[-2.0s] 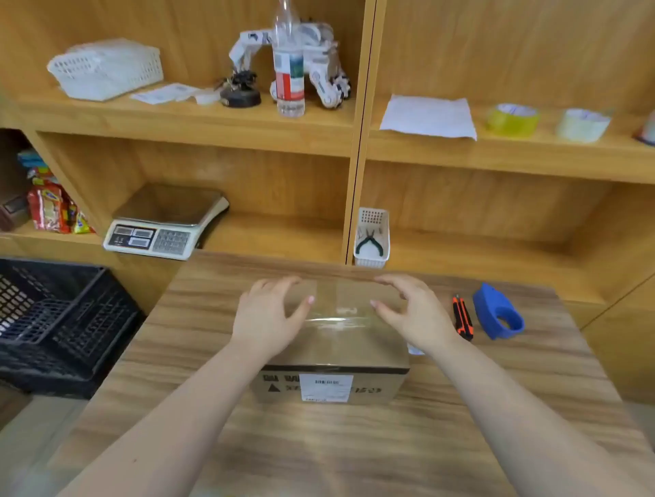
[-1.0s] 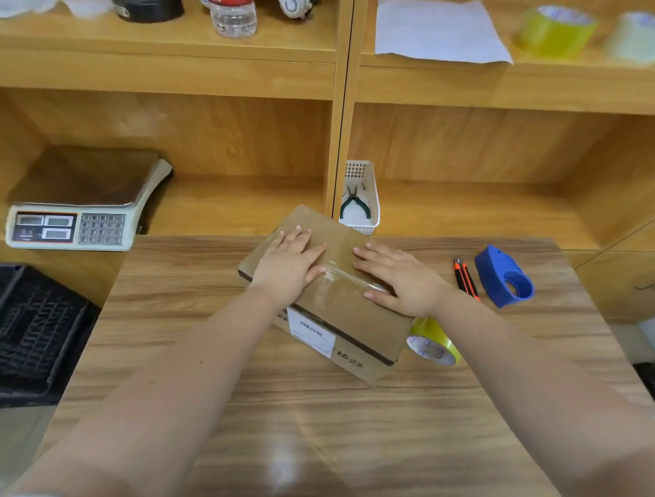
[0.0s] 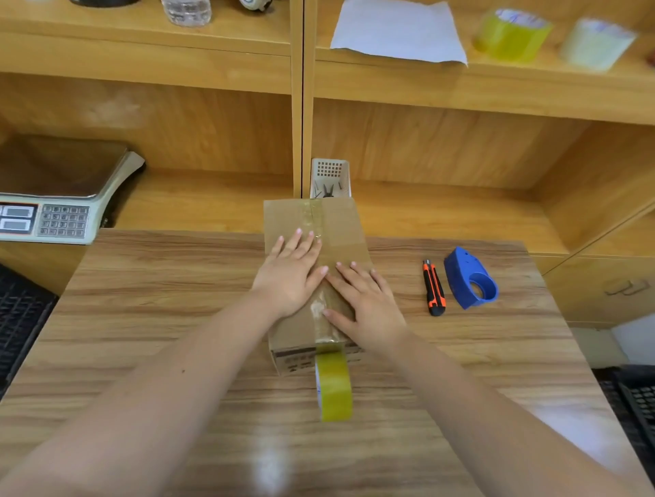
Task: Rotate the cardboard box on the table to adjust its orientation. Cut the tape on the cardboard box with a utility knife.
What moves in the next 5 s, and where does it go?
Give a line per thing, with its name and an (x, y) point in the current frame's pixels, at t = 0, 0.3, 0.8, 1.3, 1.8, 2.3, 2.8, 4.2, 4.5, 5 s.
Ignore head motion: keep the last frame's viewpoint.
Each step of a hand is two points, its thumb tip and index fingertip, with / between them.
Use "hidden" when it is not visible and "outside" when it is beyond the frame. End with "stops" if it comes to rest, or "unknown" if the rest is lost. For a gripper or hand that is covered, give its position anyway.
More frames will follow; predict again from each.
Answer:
yellow tape roll: (333, 386) (333, 386) (333, 386) (333, 386) (335, 386) (340, 385) (335, 396) (350, 410) (352, 410) (349, 404)
orange and black utility knife: (434, 287) (434, 287) (425, 307) (430, 322) (421, 308) (410, 359) (416, 341) (403, 385) stops
left hand: (323, 263)/(319, 234) (335, 267)/(330, 237) (334, 268)/(330, 237) (328, 268)/(329, 261) (320, 358)/(315, 393) (348, 371)/(348, 389) (350, 384)/(346, 392) (356, 389)/(352, 405) (356, 386)/(350, 398) (355, 382)/(351, 398)
right hand: (327, 306)/(327, 274) (410, 281)/(406, 270) (424, 332)/(426, 318) (420, 339)/(423, 336) (433, 325)/(424, 322) (414, 367)/(440, 366) (425, 344)/(414, 336) (408, 376)/(399, 357) (408, 368)/(402, 353) (409, 364)/(401, 348)

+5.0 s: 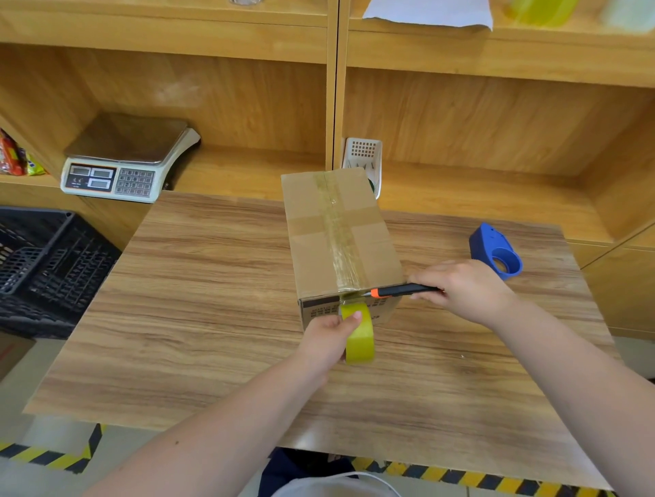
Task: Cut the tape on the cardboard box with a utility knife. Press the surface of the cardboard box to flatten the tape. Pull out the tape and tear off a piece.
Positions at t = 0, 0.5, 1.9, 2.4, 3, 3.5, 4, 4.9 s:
brown cardboard box: (341, 246) (341, 246) (341, 246) (341, 246) (336, 239) (334, 230) stops
yellow tape roll: (357, 332) (357, 332) (328, 365) (316, 359) (313, 354) (313, 354) (313, 354) (324, 319)
orange and black utility knife: (401, 291) (399, 303) (465, 360) (416, 359) stops
left hand: (364, 312)/(361, 331) (360, 311)/(361, 330) (322, 387)/(320, 383) (307, 352)/(301, 341) (345, 284)/(334, 242) (335, 282)/(330, 237) (324, 287)/(329, 270) (339, 335)/(318, 340)
right hand: (412, 297)/(408, 286) (409, 301)/(406, 291) (466, 360)/(463, 378) (425, 321)/(435, 331) (344, 280)/(349, 247) (342, 281)/(346, 243) (354, 292)/(356, 262) (339, 329)/(338, 303)

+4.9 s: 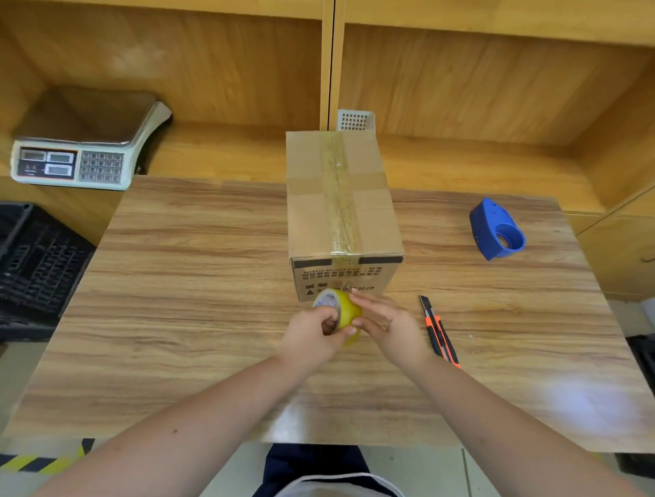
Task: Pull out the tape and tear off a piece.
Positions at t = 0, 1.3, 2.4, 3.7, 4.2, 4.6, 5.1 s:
yellow tape roll: (338, 314) (350, 86) outside (472, 59) outside outside outside
left hand: (354, 329)/(332, 337) (373, 75)/(348, 105) outside/(432, 4) outside outside outside outside
right hand: (353, 323)/(350, 295) (371, 57)/(370, 61) outside outside unknown

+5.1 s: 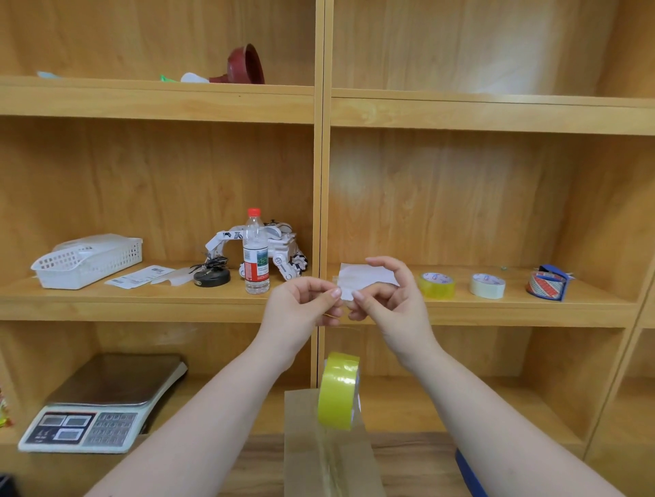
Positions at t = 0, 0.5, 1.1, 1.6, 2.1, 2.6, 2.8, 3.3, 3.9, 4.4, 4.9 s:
yellow tape roll: (339, 390) (343, 388) (340, 382) (334, 383) (334, 383) (336, 365) (345, 356) (375, 374) (452, 389) (521, 430) (538, 483)
left hand: (337, 293)/(335, 289) (336, 299)/(337, 290) (332, 301)/(334, 300) (326, 300)/(333, 303) (313, 302)/(322, 311) (341, 344)/(324, 332) (346, 355)/(332, 333) (371, 386)/(370, 369) (454, 403)/(457, 386) (514, 437)/(529, 437) (527, 489)/(540, 496)
right hand: (356, 294)/(365, 265) (355, 302)/(352, 288) (347, 304)/(346, 299) (340, 301)/(340, 309) (336, 299)/(337, 306) (339, 285)/(340, 291) (359, 292)/(359, 298) (386, 339)/(389, 344) (469, 369)/(465, 366) (545, 449)/(530, 437) outside

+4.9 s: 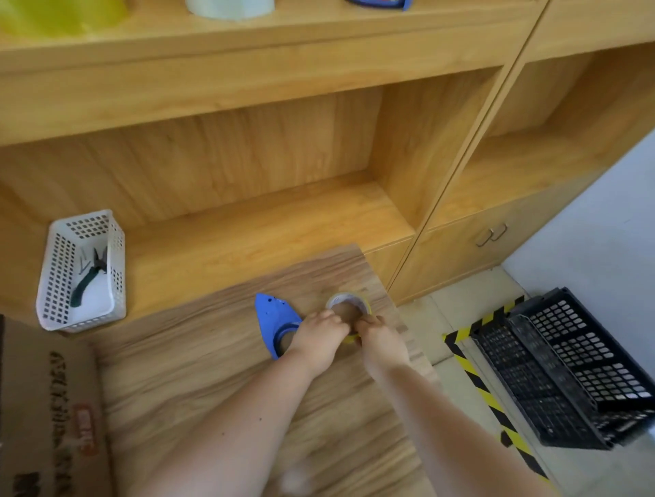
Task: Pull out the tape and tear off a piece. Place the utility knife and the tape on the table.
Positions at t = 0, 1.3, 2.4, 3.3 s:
orange and black utility knife: hidden outside outside (238, 363)
left hand: (330, 333)/(346, 331) outside (204, 473)/(225, 461) (228, 350)/(226, 349)
right hand: (365, 336)/(356, 330) outside outside/(209, 470) (238, 381)/(247, 383)

